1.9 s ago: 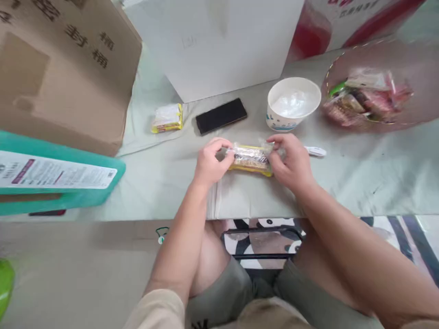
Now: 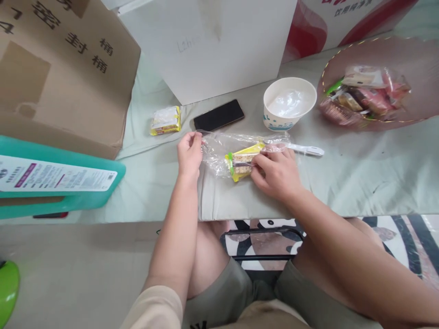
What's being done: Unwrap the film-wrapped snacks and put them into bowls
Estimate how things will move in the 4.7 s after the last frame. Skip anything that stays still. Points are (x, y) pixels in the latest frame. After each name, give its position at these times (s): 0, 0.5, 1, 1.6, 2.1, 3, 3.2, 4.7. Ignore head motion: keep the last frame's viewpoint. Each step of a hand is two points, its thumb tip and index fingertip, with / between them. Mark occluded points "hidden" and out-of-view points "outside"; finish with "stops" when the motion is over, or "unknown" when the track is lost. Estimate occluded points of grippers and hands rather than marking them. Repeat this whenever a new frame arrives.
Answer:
green-ended snack bar: (246, 164) (251, 168) (249, 175) (255, 175) (262, 172) (275, 155) (274, 153) outside
large yellow snack packet: (248, 154) (248, 154) (244, 161) (251, 160) (261, 159) (271, 150) (268, 151) (389, 85)
clear plastic film sheet: (233, 154) (236, 157) (236, 157) (237, 163) (230, 164) (240, 170) stops
left hand: (200, 130)/(199, 136) (235, 170)/(235, 175) (239, 168)/(235, 154) (227, 164)/(231, 153) (199, 163)/(202, 151) (198, 157)/(185, 156) (231, 164)/(224, 176) (253, 164)/(252, 149)
right hand: (255, 164)/(251, 164) (257, 180)/(247, 180) (247, 179)/(243, 151) (257, 186)/(256, 156) (260, 182)/(268, 157) (270, 166)/(277, 148) (270, 164)/(274, 147) (374, 89)/(377, 60)

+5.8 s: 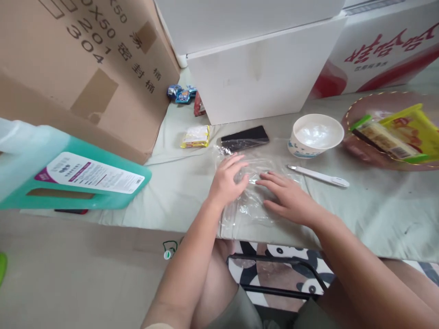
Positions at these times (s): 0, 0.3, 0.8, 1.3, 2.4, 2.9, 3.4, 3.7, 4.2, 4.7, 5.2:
clear plastic film sheet: (250, 183) (256, 176) (256, 168) (254, 172) (258, 185) (264, 184) (252, 182) (254, 182) (254, 184) (262, 214) (283, 191)
left hand: (246, 175)/(250, 167) (250, 213)/(256, 193) (230, 191)/(234, 192) (222, 167)/(221, 173) (227, 176)/(225, 180) (224, 174)/(223, 180) (221, 174)/(219, 174) (227, 176)/(221, 163) (227, 177)/(219, 169) (236, 196)/(249, 196) (274, 210)/(276, 201)
right hand: (265, 200)/(254, 184) (265, 198)/(260, 180) (285, 189)/(286, 190) (299, 175)/(302, 176) (297, 177)/(302, 163) (322, 168)/(321, 153) (267, 199)/(266, 179) (268, 199)/(267, 180) (257, 210)/(250, 192) (277, 221)/(279, 226) (291, 196)/(290, 198)

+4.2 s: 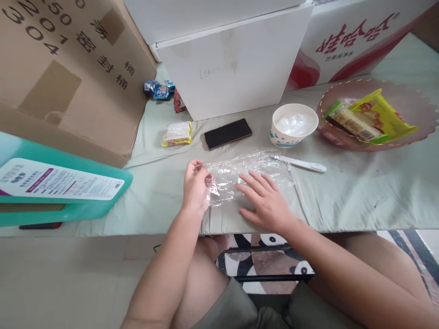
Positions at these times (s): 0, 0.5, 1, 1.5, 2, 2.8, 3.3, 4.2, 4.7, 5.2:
clear plastic film sheet: (241, 178) (249, 207) (270, 182) (268, 176) (259, 183) (254, 181) (251, 186) (254, 179) (256, 173) (256, 175)
left hand: (211, 173)/(202, 165) (220, 191)/(233, 190) (258, 200)/(261, 192) (251, 188)/(250, 189) (243, 184)/(238, 191) (240, 182)/(233, 193) (241, 184)/(241, 178) (236, 190)/(245, 168) (242, 186)/(248, 182) (242, 175)/(240, 161)
right hand: (244, 203)/(236, 186) (260, 211)/(263, 215) (273, 185)/(273, 187) (281, 183)/(284, 165) (276, 191)/(276, 165) (275, 188)/(267, 176) (274, 197)/(251, 187) (262, 206)/(254, 193) (273, 187)/(270, 187) (273, 174)/(272, 163)

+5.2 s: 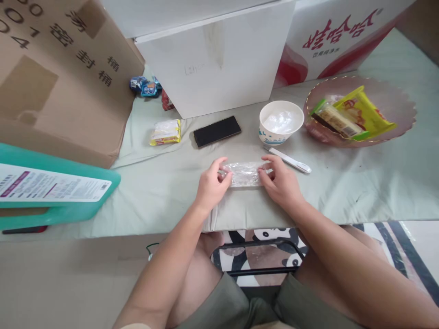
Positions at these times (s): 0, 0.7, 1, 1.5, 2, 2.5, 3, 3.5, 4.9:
clear plastic film sheet: (244, 174) (243, 171) (239, 175) (247, 172) (245, 180) (254, 176) hidden hidden hidden
left hand: (230, 173)/(228, 160) (226, 176)/(236, 166) (223, 182)/(232, 172) (237, 178)/(243, 172) (242, 175)/(241, 173) (251, 173)/(243, 170) (288, 118)/(294, 117) (296, 123)/(304, 117) (157, 163)/(152, 177)
right hand: (260, 172)/(260, 161) (243, 194)/(237, 175) (253, 182)/(242, 172) (252, 174)/(249, 178) (250, 179)/(242, 175) (261, 176)/(258, 167) (273, 173)/(268, 161) (270, 173)/(262, 165) (130, 90)/(137, 80)

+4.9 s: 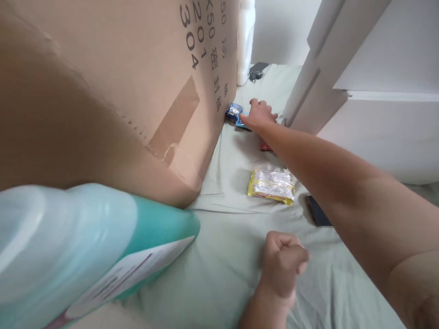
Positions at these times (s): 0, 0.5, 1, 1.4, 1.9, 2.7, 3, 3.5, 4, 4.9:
small yellow and white snack packet: (272, 184) (272, 184) (272, 184) (276, 221) (264, 208) (413, 295) (396, 291) (386, 274) (410, 284) (370, 254)
clear plastic film wrap: (272, 181) (272, 181) (272, 181) (276, 217) (261, 203) (407, 281) (390, 280) (374, 263) (390, 269) (351, 241)
red and white snack packet: (268, 144) (270, 155) (299, 210) (326, 223) stops
dark blue snack packet: (235, 113) (232, 123) (225, 153) stops
light blue snack packet: (242, 122) (242, 147) (241, 183) (245, 186) stops
light blue snack packet: hidden hidden (257, 166) (270, 180) stops
left hand: (316, 257)/(288, 266) (337, 269)/(300, 279) (320, 276)/(304, 309) (303, 259)/(294, 230) (302, 252)/(292, 236) outside/(426, 266) outside/(437, 267) outside/(410, 261) outside (421, 292)/(376, 244)
right hand: (240, 117)/(247, 107) (233, 125)/(239, 125) (230, 185)/(233, 177) outside/(431, 307) outside outside outside outside outside outside

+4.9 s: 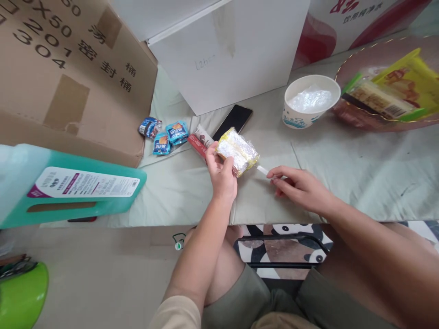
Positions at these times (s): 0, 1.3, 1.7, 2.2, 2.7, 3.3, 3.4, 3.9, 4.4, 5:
small yellow and white snack packet: (237, 152) (268, 168) (268, 167) (275, 165) (275, 165) (275, 173) (275, 173) (275, 173) (264, 175) (269, 174)
clear plastic film wrap: (237, 150) (270, 167) (267, 168) (278, 165) (279, 168) (280, 193) (279, 192) (280, 189) (267, 187) (264, 189)
white utility knife: (266, 173) (318, 149) stops
left hand: (232, 155)/(214, 141) (262, 168)/(265, 157) (234, 160)/(233, 161) (245, 163)/(243, 158) (242, 170)/(241, 174) (253, 198)/(243, 212) (251, 197)/(237, 209) (240, 163)/(240, 167) (236, 143)/(233, 149) (238, 160)/(235, 160)
right hand: (274, 179)/(268, 178) (286, 167)/(272, 158) (305, 155)/(298, 159) (319, 159)/(313, 141) (323, 170)/(324, 174) (315, 198)/(321, 209) (314, 197)/(311, 201) (324, 171)/(321, 145) (273, 189)/(262, 172) (273, 189)/(266, 162)

